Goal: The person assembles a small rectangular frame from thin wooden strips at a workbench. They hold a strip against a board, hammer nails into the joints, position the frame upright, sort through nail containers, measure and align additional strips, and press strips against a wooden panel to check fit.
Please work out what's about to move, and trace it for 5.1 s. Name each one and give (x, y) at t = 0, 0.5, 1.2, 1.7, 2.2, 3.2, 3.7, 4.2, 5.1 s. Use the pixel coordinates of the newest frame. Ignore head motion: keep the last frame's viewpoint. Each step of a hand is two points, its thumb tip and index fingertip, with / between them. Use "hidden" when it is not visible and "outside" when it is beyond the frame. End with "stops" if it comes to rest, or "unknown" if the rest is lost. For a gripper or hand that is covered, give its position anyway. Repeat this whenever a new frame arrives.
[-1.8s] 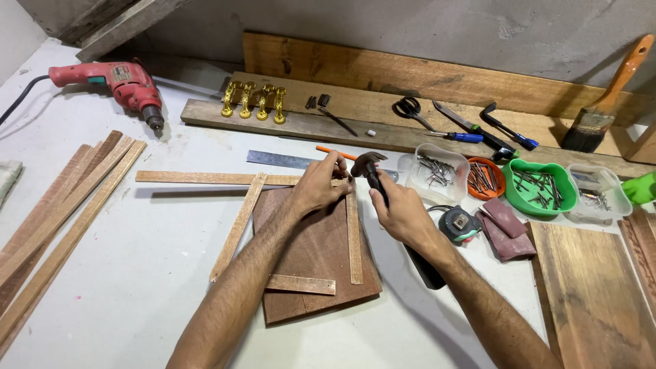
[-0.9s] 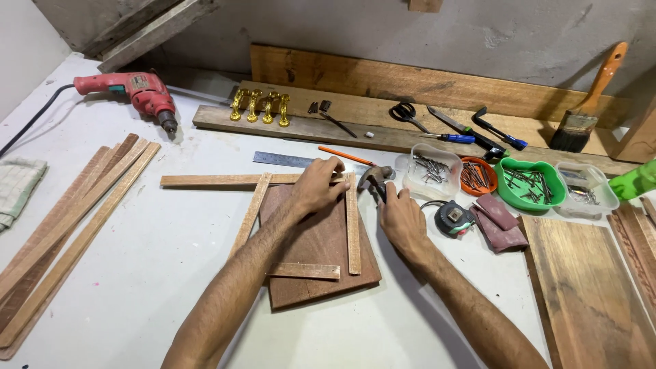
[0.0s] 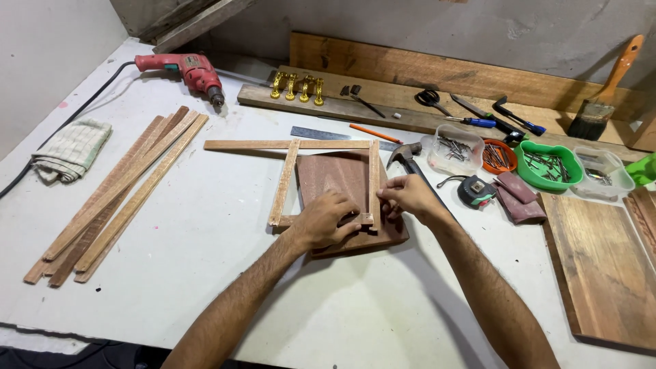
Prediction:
frame of thin wooden strips: (291, 180) (289, 174) (285, 177) (286, 176) (287, 174) (289, 165) stops
left hand: (360, 228)/(355, 214) (367, 212)/(363, 199) (373, 205)/(369, 199) (372, 207)/(367, 204) (372, 205)/(369, 202) (373, 177)/(373, 179) (372, 176)/(376, 181) (373, 172)/(376, 174) (445, 145)/(451, 144)
right hand: (379, 192)/(381, 198) (371, 172)/(371, 177) (372, 190)/(375, 190) (377, 195)/(377, 195) (377, 193)/(377, 195) (398, 186)/(382, 179) (405, 188)/(382, 178) (407, 185)/(386, 175) (469, 153)/(457, 148)

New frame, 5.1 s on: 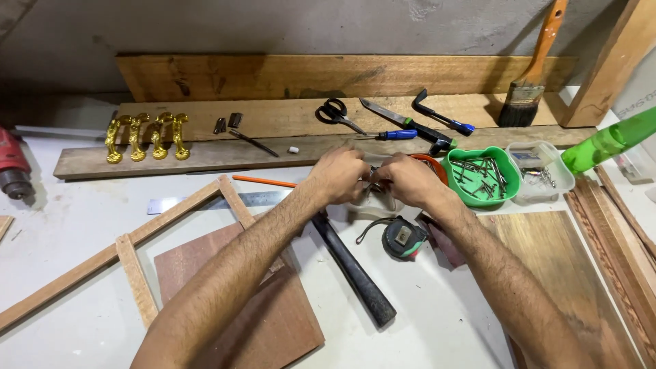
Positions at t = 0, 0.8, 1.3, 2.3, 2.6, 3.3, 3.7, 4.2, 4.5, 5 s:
frame of thin wooden strips: (136, 277) (136, 277) (136, 277) (136, 277) (136, 277) (136, 277) (143, 281) (148, 271) (152, 265) (148, 266)
small metal nail: hidden hidden hidden hidden hidden (326, 221) (264, 265) (258, 268) (274, 257) (278, 258)
left hand: (355, 185)/(364, 181) (356, 194)/(358, 188) (359, 194)/(370, 186) (362, 197)/(361, 184) (361, 194)/(363, 184) (320, 230)/(326, 215) (255, 262)/(259, 256) (255, 260)/(257, 253) (271, 247)/(277, 244) (275, 258)/(278, 252)
right hand: (388, 187)/(373, 182) (395, 188)/(387, 187) (397, 184)/(389, 180) (384, 192)/(386, 191) (384, 194)/(386, 185) (339, 227)/(340, 225) (277, 262)/(285, 257) (273, 267)/(286, 257) (280, 263)/(286, 258) (285, 269)/(286, 259)

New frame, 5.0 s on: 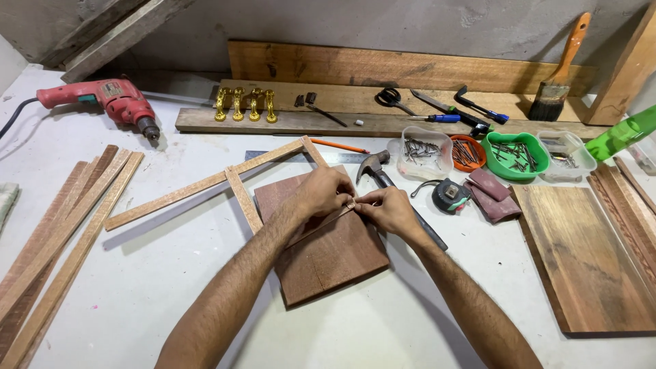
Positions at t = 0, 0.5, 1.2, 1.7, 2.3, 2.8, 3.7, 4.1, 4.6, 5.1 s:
claw hammer with black handle: (399, 198) (399, 198) (399, 198) (399, 198) (414, 205) (407, 214) (410, 220) (409, 222) (397, 210) (383, 220)
left hand: (350, 199)/(352, 196) (349, 200)/(350, 194) (351, 202)/(351, 193) (351, 204)/(351, 198) (352, 205)/(353, 198) (352, 204)/(353, 199) (353, 206)/(350, 197) (346, 203)/(353, 194) (345, 208)/(349, 195) (343, 206)/(336, 184)
right hand: (358, 209)/(357, 203) (357, 209)/(359, 205) (356, 208)/(359, 204) (364, 201)/(364, 198) (392, 181)/(389, 183) (387, 207)/(388, 195) (383, 203)/(386, 195) (379, 205)/(387, 195) (371, 194)/(380, 187) (356, 196)/(361, 191)

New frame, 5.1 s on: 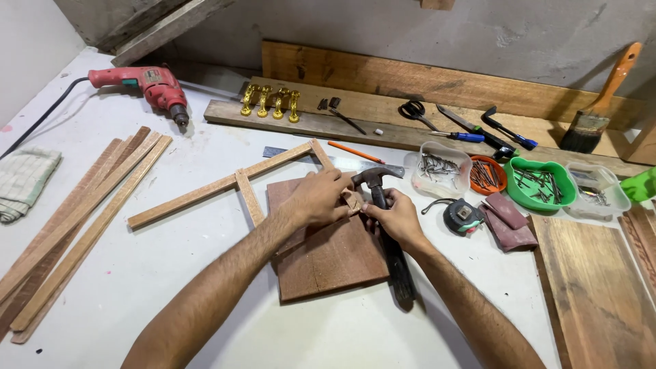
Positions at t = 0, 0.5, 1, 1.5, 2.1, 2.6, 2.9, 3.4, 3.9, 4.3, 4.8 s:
claw hammer with black handle: (388, 234) (389, 228) (414, 228) (418, 226) (418, 226) (425, 227) (424, 227) (427, 214) (418, 225) (422, 224) (423, 220)
frame of thin wooden strips: (251, 200) (249, 212) (263, 201) stops
left hand: (351, 214)/(347, 192) (346, 217)/(349, 207) (352, 207)/(354, 204) (354, 207)/(362, 196) (356, 211)/(357, 205) (357, 209)/(362, 207) (358, 209)/(357, 206) (353, 207)/(357, 206) (356, 208)/(356, 204) (358, 210)/(352, 207) (355, 203)/(360, 197)
right hand: (364, 206)/(371, 201) (363, 204)/(370, 198) (390, 200)/(397, 190) (393, 198)/(394, 188) (392, 200)/(394, 201) (398, 197)/(399, 191) (394, 198)/(397, 192) (398, 179)/(397, 174) (386, 199)/(389, 190) (387, 198)/(393, 198) (391, 191)/(393, 188)

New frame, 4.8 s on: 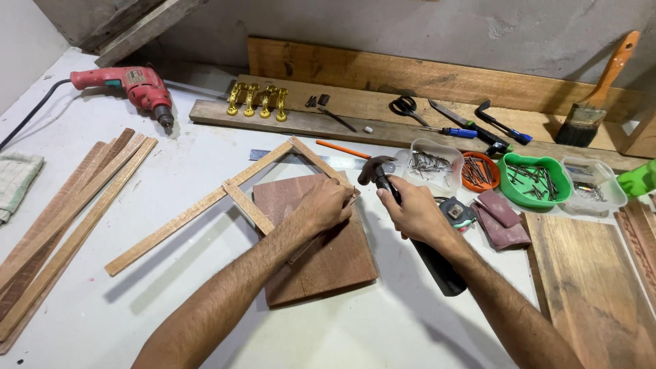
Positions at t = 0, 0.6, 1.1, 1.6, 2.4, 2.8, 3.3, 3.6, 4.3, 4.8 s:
claw hammer with black handle: (412, 221) (408, 221) (405, 216) (405, 215) (403, 214) (399, 222) (403, 228) (399, 229) (385, 232) (385, 232)
frame of thin wooden strips: (250, 208) (249, 215) (252, 197) (255, 192) (252, 197) (254, 194) (252, 203) (239, 177) (216, 181) (211, 152)
left hand: (345, 203)/(350, 197) (347, 213)/(345, 186) (343, 202)/(350, 183) (342, 202)/(342, 194) (341, 204)/(337, 197) (343, 206)/(342, 192) (346, 198)/(346, 185) (341, 206)/(345, 188) (283, 247)/(309, 240) (171, 203)/(133, 177)
right hand: (379, 192)/(381, 188) (378, 199)/(381, 186) (373, 195)/(376, 179) (377, 194)/(381, 196) (377, 189)/(382, 187) (373, 201)/(378, 203) (383, 209)/(395, 202) (376, 210)/(390, 201) (314, 152)/(324, 129) (290, 162)/(295, 167)

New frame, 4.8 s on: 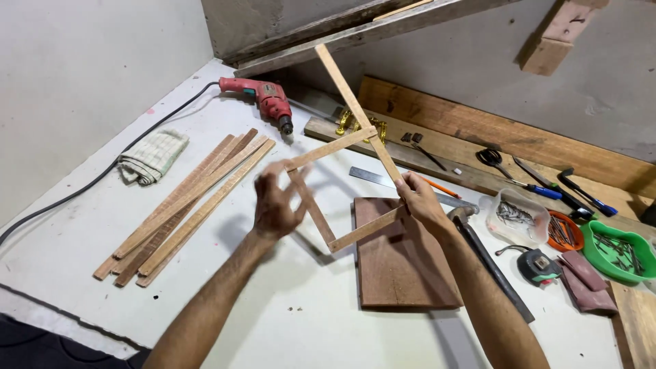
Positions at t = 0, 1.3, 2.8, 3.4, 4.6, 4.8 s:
frame of thin wooden strips: (343, 159) (307, 137) (316, 123) (294, 163) (281, 153) (243, 121)
left hand: (313, 193)/(305, 164) (259, 156)/(247, 135) (274, 196)/(264, 175) (248, 214)/(234, 201) (230, 198)/(222, 191) (199, 186)/(187, 180)
right hand: (396, 182)/(395, 188) (343, 175)/(341, 173) (356, 195)/(355, 192) (332, 232)/(334, 236) (312, 224)/(323, 197) (285, 201)/(295, 171)

